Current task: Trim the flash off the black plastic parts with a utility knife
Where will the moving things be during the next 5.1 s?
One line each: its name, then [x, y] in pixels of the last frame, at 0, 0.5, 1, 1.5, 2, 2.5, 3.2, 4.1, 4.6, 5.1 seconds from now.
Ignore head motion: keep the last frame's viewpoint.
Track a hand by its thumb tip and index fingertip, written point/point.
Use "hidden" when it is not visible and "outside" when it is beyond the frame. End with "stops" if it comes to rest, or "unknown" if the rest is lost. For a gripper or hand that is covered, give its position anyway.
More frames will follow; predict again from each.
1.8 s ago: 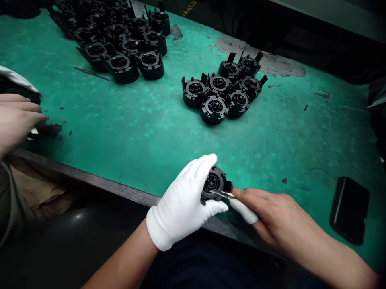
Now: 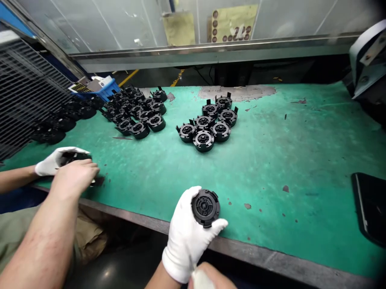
utility knife: hidden hidden [296, 218] [215, 222] [217, 219] [218, 210] [243, 269] [220, 253] [233, 270] [242, 262]
round black plastic part: [205, 208] [207, 211] [192, 212] [186, 212] [187, 212] [185, 213] [204, 260] [206, 244] [206, 247] [205, 274]
left hand: [224, 220]/[198, 189] [226, 222]/[202, 196] [185, 220]/[188, 193] [201, 233]/[176, 191] [201, 225]/[179, 191] [198, 225]/[177, 189] [202, 259]/[197, 232] [209, 265]/[202, 232] [209, 261]/[202, 233] unknown

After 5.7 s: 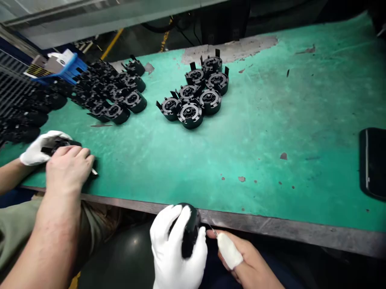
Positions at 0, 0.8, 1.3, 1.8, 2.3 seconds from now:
utility knife: [216, 234] [203, 224] [215, 234] [216, 229] [214, 227]
left hand: [197, 227]/[189, 208] [195, 236]/[194, 230] [203, 237]/[202, 230] [206, 236]/[207, 234] [206, 235]/[207, 235]
right hand: [220, 240]/[205, 240] [205, 229]/[193, 233] [219, 240]/[212, 260] [220, 231]/[216, 253] [218, 228]/[209, 237]

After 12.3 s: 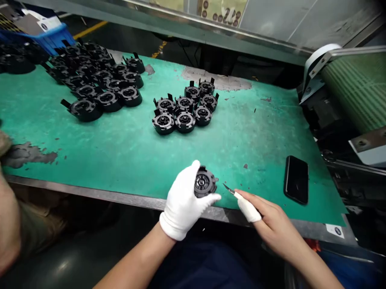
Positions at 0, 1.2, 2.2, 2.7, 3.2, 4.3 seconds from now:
utility knife: [234, 193] [218, 187] [207, 174] [235, 147] [208, 171] [232, 137]
round black plastic part: [204, 183] [195, 182] [185, 180] [180, 185] [168, 181] [169, 188]
left hand: [218, 199]/[198, 163] [199, 192]/[197, 160] [195, 189]/[181, 158] [183, 195]/[181, 157] [170, 196]/[152, 162] [171, 195]/[171, 160]
right hand: [249, 209]/[234, 193] [233, 196]/[217, 182] [219, 177]/[209, 171] [244, 156]/[235, 150] [223, 177]/[210, 172] [239, 146]/[231, 141]

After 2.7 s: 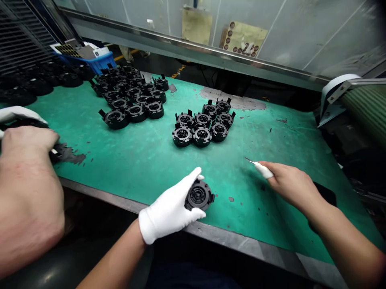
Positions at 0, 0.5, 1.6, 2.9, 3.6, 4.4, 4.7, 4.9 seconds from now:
utility knife: [255, 164] [226, 185] [252, 152] [226, 208] [228, 203] [223, 212] [223, 204] [224, 211]
round black plastic part: [198, 197] [188, 190] [187, 198] [212, 206] stops
left hand: [200, 207]/[202, 167] [188, 206]/[174, 169] [187, 206]/[192, 170] [222, 226]/[218, 182] [232, 224]/[214, 182] [230, 229]/[209, 182] stops
right hand: [265, 174]/[254, 166] [243, 194]/[227, 186] [260, 162]/[251, 157] [248, 219]/[229, 203] [248, 221]/[235, 201] [245, 222]/[226, 208] [243, 215]/[227, 201] [244, 220]/[227, 208]

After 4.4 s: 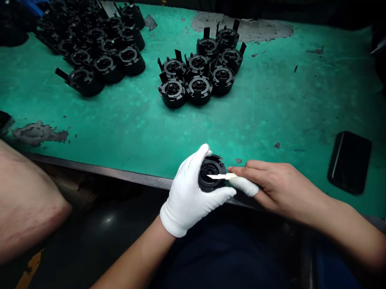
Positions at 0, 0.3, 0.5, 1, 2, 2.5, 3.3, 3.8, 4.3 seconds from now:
utility knife: [226, 177] [225, 169] [227, 176] [225, 162] [227, 179] [231, 172] [229, 162] [235, 176] [228, 168]
left hand: [233, 193]/[206, 147] [233, 191]/[207, 148] [233, 193]/[208, 149] [234, 191]/[207, 149] [233, 192]/[210, 149] [235, 193]/[210, 150] [235, 193]/[212, 151] [234, 193]/[211, 151] [231, 194]/[201, 158]
right hand: [250, 184]/[229, 173] [248, 177]/[230, 165] [249, 183]/[230, 172] [250, 172]/[234, 162] [251, 190]/[236, 190] [255, 179]/[245, 182] [252, 163]/[239, 162] [259, 188]/[242, 186] [237, 176]/[227, 172]

